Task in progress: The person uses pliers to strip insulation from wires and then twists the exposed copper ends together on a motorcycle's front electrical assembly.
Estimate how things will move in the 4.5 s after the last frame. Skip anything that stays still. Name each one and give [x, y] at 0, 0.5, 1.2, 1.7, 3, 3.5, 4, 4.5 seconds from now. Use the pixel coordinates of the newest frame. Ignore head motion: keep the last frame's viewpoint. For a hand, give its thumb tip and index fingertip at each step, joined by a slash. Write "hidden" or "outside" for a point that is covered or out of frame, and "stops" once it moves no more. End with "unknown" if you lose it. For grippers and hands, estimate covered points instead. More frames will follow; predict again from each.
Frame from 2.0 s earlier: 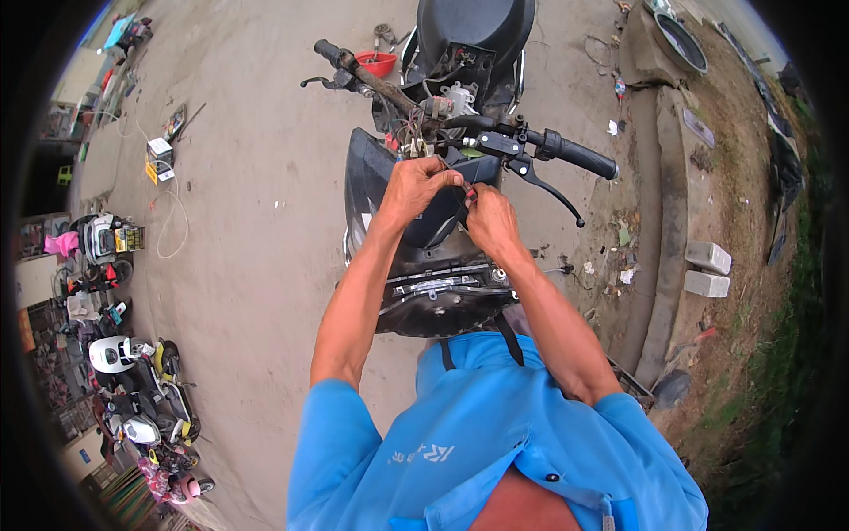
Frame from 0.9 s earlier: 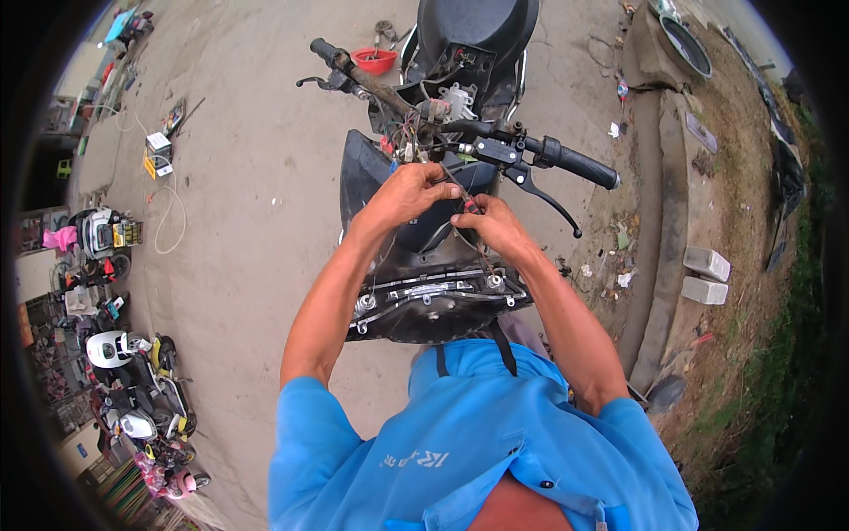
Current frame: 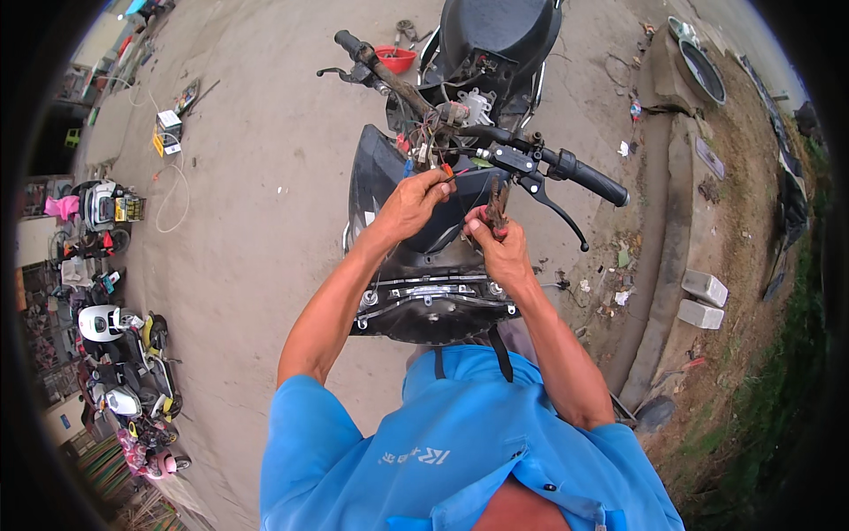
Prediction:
red-and-black-handled pliers: [496, 215] [496, 178] [512, 172] [510, 173] [495, 216] [485, 194] [478, 195] [478, 197]
thin red and black wires with orange connector: [452, 174] [461, 183] [473, 185] [467, 183] [456, 173] stops
left hand: [449, 187]/[448, 189] [455, 189]/[460, 179] [465, 191]/[467, 180] [460, 185]/[462, 185] [451, 175]/[454, 173] stops
right hand: [471, 223]/[469, 219] [475, 190]/[477, 189] [478, 190]/[481, 185] [475, 186]/[477, 179] [483, 243]/[472, 217] [505, 221]/[507, 183] [497, 217]/[501, 179] [489, 214]/[497, 188]

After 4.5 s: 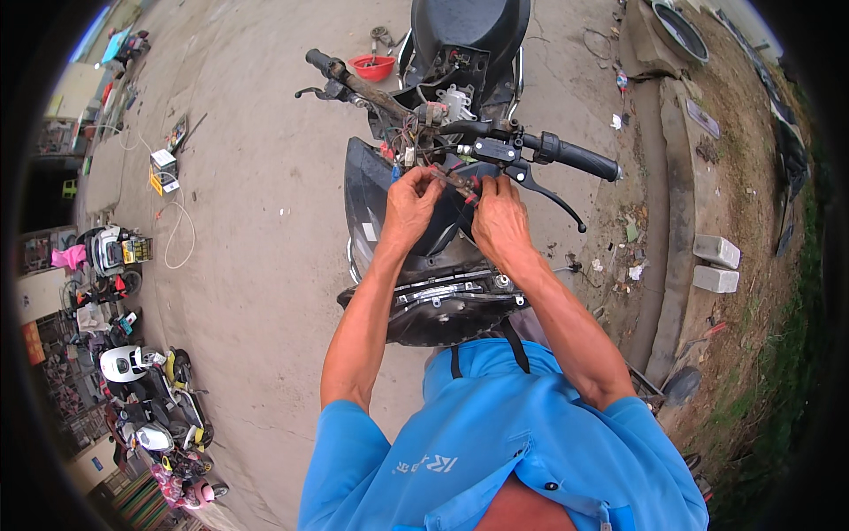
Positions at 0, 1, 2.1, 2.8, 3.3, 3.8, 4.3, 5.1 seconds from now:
red-and-black-handled pliers: [470, 192] [468, 190] [472, 195] [472, 202] [481, 222] [502, 228] [481, 199] [482, 198]
left hand: [441, 181]/[441, 178] [446, 179]/[443, 179] [456, 185]/[451, 183] [460, 186]/[436, 197] [446, 179]/[440, 171] [445, 184]/[444, 177] stops
right hand: [483, 208]/[488, 181] [482, 202]/[484, 192] [482, 204]/[485, 193] [472, 213]/[472, 206] [473, 235]/[471, 228] [493, 250]/[484, 235] [491, 219]/[495, 189] [500, 214]/[500, 186]

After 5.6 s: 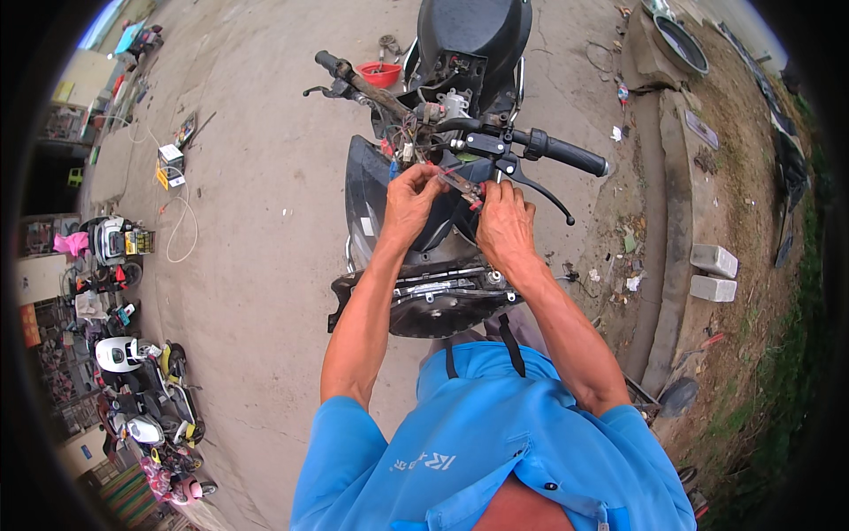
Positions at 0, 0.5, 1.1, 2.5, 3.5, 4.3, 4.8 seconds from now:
left hand: [440, 177]/[443, 175] [443, 176]/[445, 174] [455, 187]/[445, 182] [445, 198]/[443, 192] [439, 174]/[440, 172] stops
right hand: [488, 210]/[489, 188] [489, 209]/[492, 194] [493, 206]/[494, 195] [462, 191]/[467, 179] [489, 211]/[483, 182] [489, 208]/[482, 180] [486, 205]/[486, 193]

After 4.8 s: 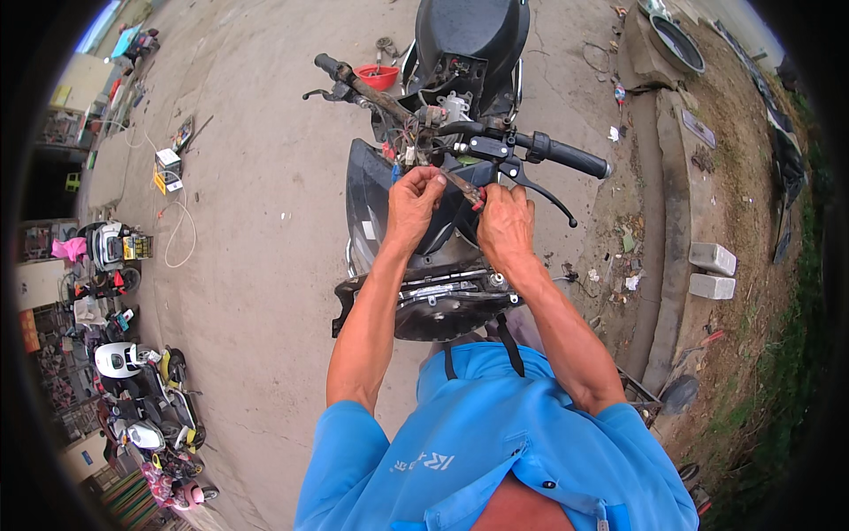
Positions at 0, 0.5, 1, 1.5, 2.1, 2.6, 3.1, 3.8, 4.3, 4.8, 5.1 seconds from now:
red-and-black-handled pliers: [474, 196] [490, 197] [555, 248] [557, 274] [546, 272] [530, 263] [554, 230] [549, 192] stops
thin black brake switch cable: hidden hidden hidden [496, 157] [482, 163] [468, 184] [478, 167] [507, 163] [519, 168] stops
left hand: [444, 176]/[444, 176] [457, 190]/[439, 189] [486, 185]/[480, 179] [510, 164]/[510, 148] [487, 182]/[490, 171] [451, 213]/[470, 194] [477, 173]/[484, 169] [512, 173]/[512, 168] [527, 185]/[527, 179] stops
right hand: [489, 208]/[488, 196] [488, 211]/[493, 201] [541, 261]/[539, 251] [544, 285]/[539, 276] [537, 281]/[530, 279] [516, 293]/[506, 269] [569, 263]/[567, 213] [581, 221]/[574, 170] [576, 219]/[574, 181] stops

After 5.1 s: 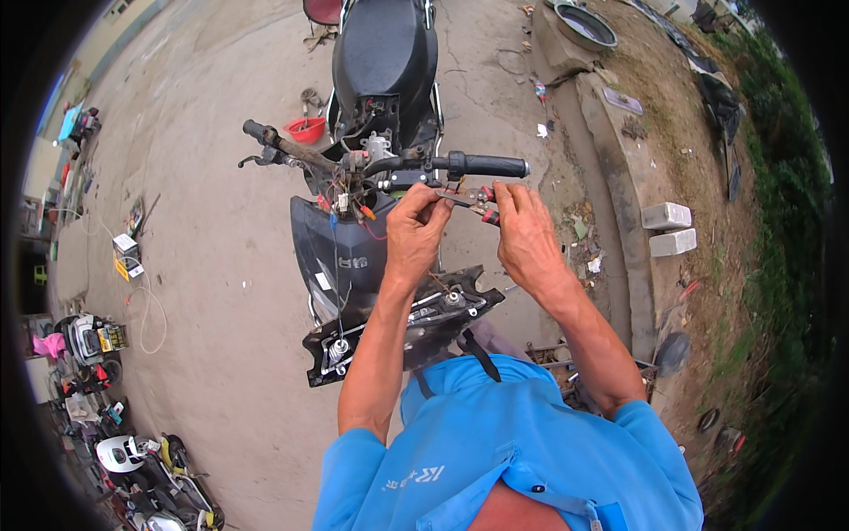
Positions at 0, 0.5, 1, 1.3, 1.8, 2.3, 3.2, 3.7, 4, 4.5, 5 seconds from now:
thin black brake switch cable: [439, 191] [437, 191] [432, 187] [430, 184] [429, 184] [428, 185] [432, 183] [442, 181] [442, 180] [441, 176] [443, 172]
left hand: [452, 201]/[452, 198] [448, 200]/[448, 198] [445, 193]/[445, 198] [446, 193]/[444, 197] [440, 188]/[441, 191] [439, 191]/[444, 194] [437, 189]/[444, 192] [451, 184]/[446, 184] [452, 181]/[444, 181] [451, 177]/[443, 177] [450, 174]/[443, 173]
right hand: [513, 224]/[502, 182] [507, 219]/[499, 177] [502, 217]/[491, 180] [501, 215]/[493, 191] [504, 211]/[495, 187] [507, 211]/[493, 174] [499, 207]/[495, 193] [487, 217]/[499, 217] [483, 215]/[496, 216] [478, 215]/[492, 217] [475, 212]/[488, 213]

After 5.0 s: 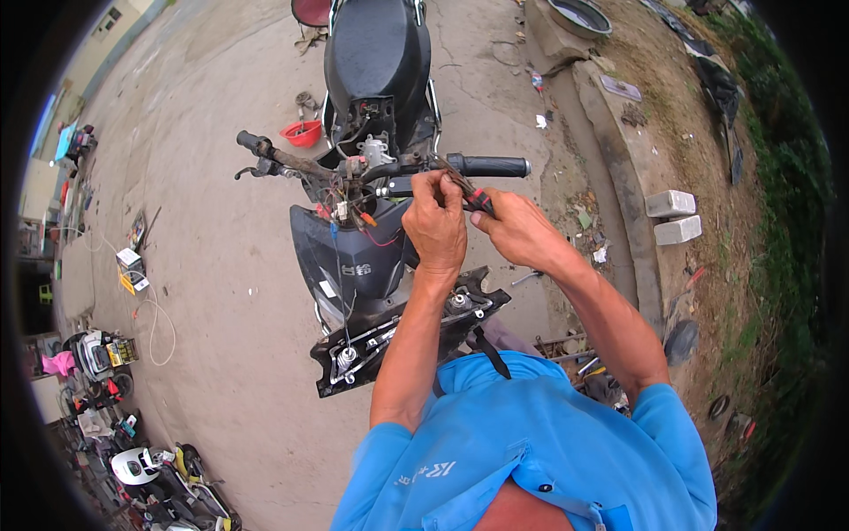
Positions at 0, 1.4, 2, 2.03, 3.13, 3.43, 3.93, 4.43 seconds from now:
red-and-black-handled pliers: [474, 195] [478, 191] [474, 196] [474, 196] [478, 206] [478, 205] [488, 207] [473, 231]
thin black brake switch cable: [442, 177] [436, 181] [436, 184] [436, 185] [439, 194] [439, 192] [445, 192] [439, 200]
left hand: [449, 178]/[441, 177] [436, 184]/[438, 181] [440, 188]/[445, 190] [440, 188]/[445, 190] [460, 198]/[433, 217] [459, 192]/[435, 217] [449, 200]/[445, 200] [460, 208]/[437, 224]
right hand: [476, 216]/[489, 215] [504, 202]/[495, 165] [498, 205]/[494, 189] [499, 204]/[494, 189] [496, 213]/[483, 198] [482, 218]/[479, 201] [502, 218]/[503, 203] [458, 257]/[469, 241]

